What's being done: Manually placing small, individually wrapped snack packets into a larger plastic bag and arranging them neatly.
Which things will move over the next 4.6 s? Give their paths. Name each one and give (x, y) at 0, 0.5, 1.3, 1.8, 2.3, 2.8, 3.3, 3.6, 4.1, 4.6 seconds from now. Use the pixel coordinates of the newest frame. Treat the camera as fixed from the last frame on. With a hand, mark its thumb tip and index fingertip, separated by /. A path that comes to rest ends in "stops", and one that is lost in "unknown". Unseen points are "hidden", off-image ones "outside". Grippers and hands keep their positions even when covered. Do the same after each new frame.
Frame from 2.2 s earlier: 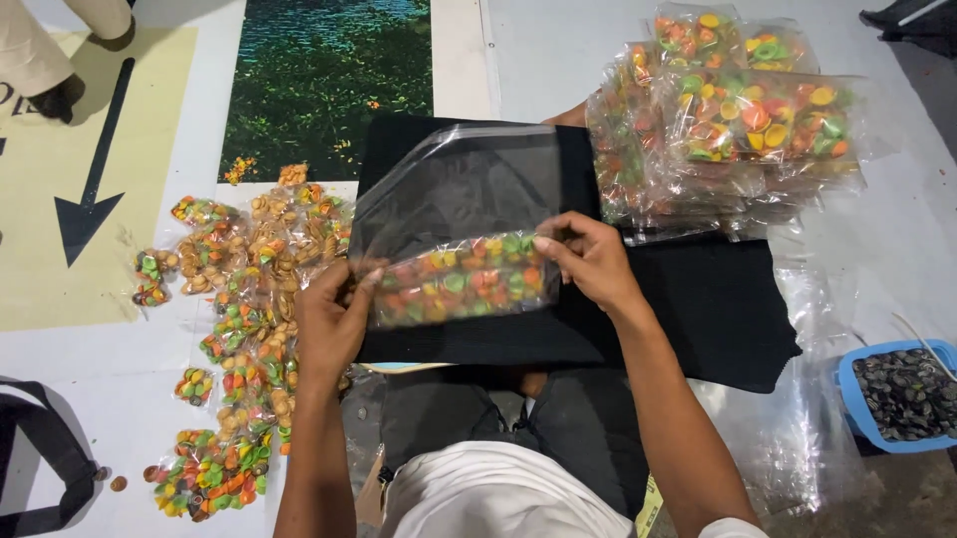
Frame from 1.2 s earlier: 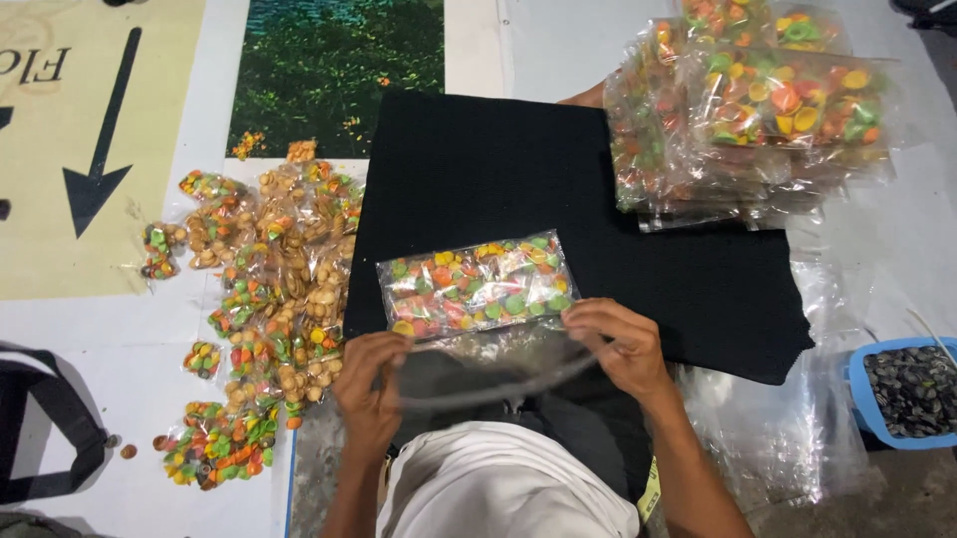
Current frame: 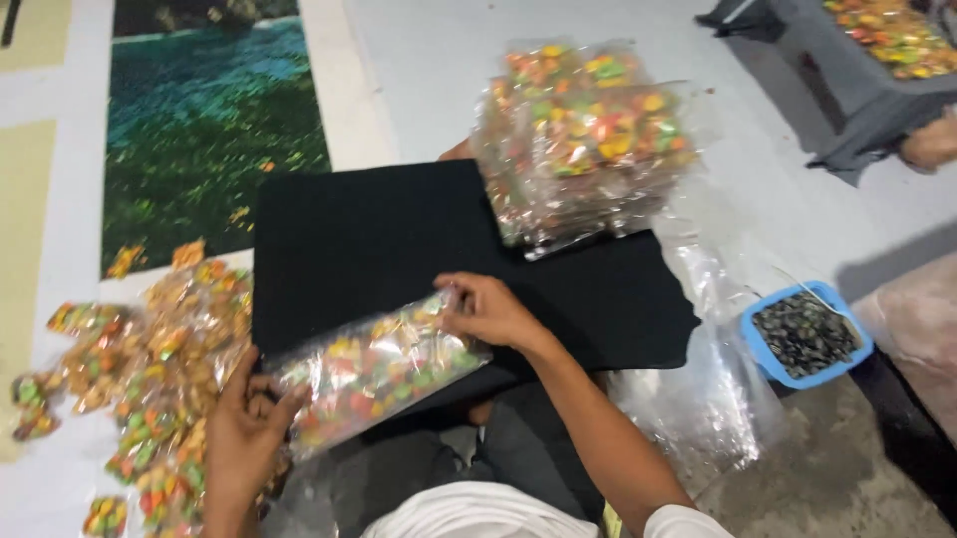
clear bag filled with colorful snack packets: (381, 369) (458, 240) (575, 63) (566, 70) stops
empty clear plastic bag: hidden hidden hidden hidden (717, 349) (761, 370) (844, 344) (651, 299) (396, 327) (398, 281)
left hand: (300, 395)/(262, 355) (348, 277)/(349, 258) (528, 62)/(513, 71) (402, 248)/(385, 222) (363, 282)/(358, 252) unknown
right hand: (446, 323)/(441, 284) (585, 225)/(578, 213) (656, 55)/(660, 49) (742, 241)/(740, 235) (670, 367)/(676, 351) (788, 379)/(769, 364) (897, 357)/(922, 340) (511, 317)/(495, 285) (350, 332)/(364, 304) (373, 272)/(374, 249)

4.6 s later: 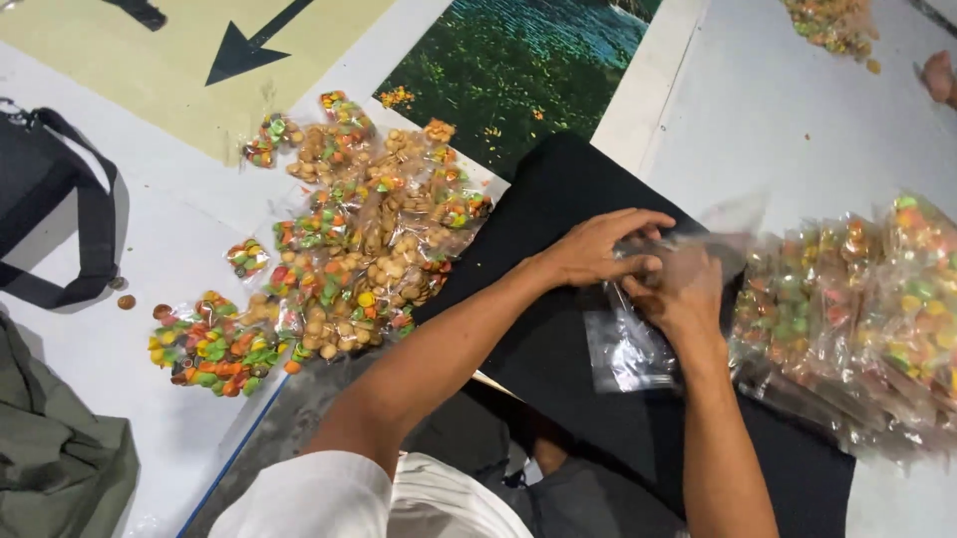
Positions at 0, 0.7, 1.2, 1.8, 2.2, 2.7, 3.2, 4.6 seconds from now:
empty clear plastic bag: (658, 306) (602, 244) (601, 236) (587, 229) (590, 222) (602, 220) (617, 234) (632, 354)
left hand: (660, 265)/(674, 223) (581, 171)/(577, 171) (622, 278)/(620, 230) (620, 308)/(620, 277) (620, 258)/(615, 259) (632, 247)/(627, 252) (630, 222)/(626, 224) (308, 122)/(253, 88)
right hand: (629, 277)/(646, 262) (608, 289)/(640, 244) (654, 266)/(672, 243) (649, 275)/(653, 261) (620, 289)/(664, 246) (656, 269)/(658, 267) (672, 272)/(660, 276) (646, 417)/(656, 402)

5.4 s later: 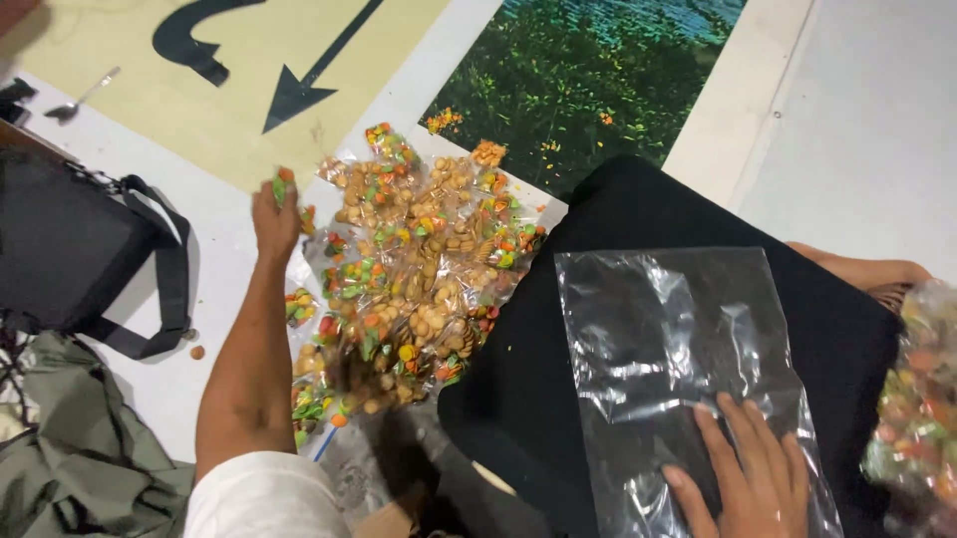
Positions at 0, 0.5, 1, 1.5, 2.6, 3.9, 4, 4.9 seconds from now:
empty clear plastic bag: (688, 396) (722, 471) (700, 468) (705, 496) outside stops
small packet of green, orange and yellow snacks: (283, 187) (376, 277) (428, 267) (741, 254) (790, 367) (778, 369) (774, 376) (783, 362)
small packet of dark multicolored snacks: (307, 221) (338, 261) stops
left hand: (291, 187)/(290, 191) (375, 289)/(368, 271) (415, 294)/(435, 281) (746, 271)/(749, 258) (797, 357)/(803, 350) (783, 377)/(798, 359) (789, 383)/(811, 361) (781, 375)/(791, 353)
right hand: (670, 476)/(699, 420) (685, 459)/(709, 406) (657, 440)/(683, 395) outside/(678, 466) (812, 385)/(823, 369) (799, 387)/(808, 376) (808, 388)/(807, 388) (791, 395)/(830, 355)

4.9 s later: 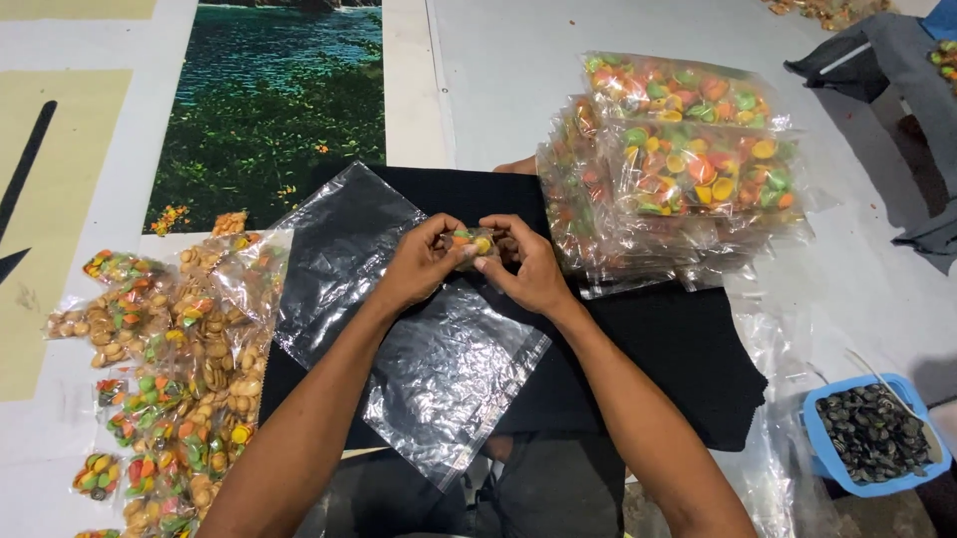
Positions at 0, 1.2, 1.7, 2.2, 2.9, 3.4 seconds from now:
right hand: (477, 260)/(482, 223) (479, 258)/(479, 228) (488, 243)/(485, 237) (481, 251)/(486, 236) (487, 255)/(486, 238) (502, 254)/(492, 220)

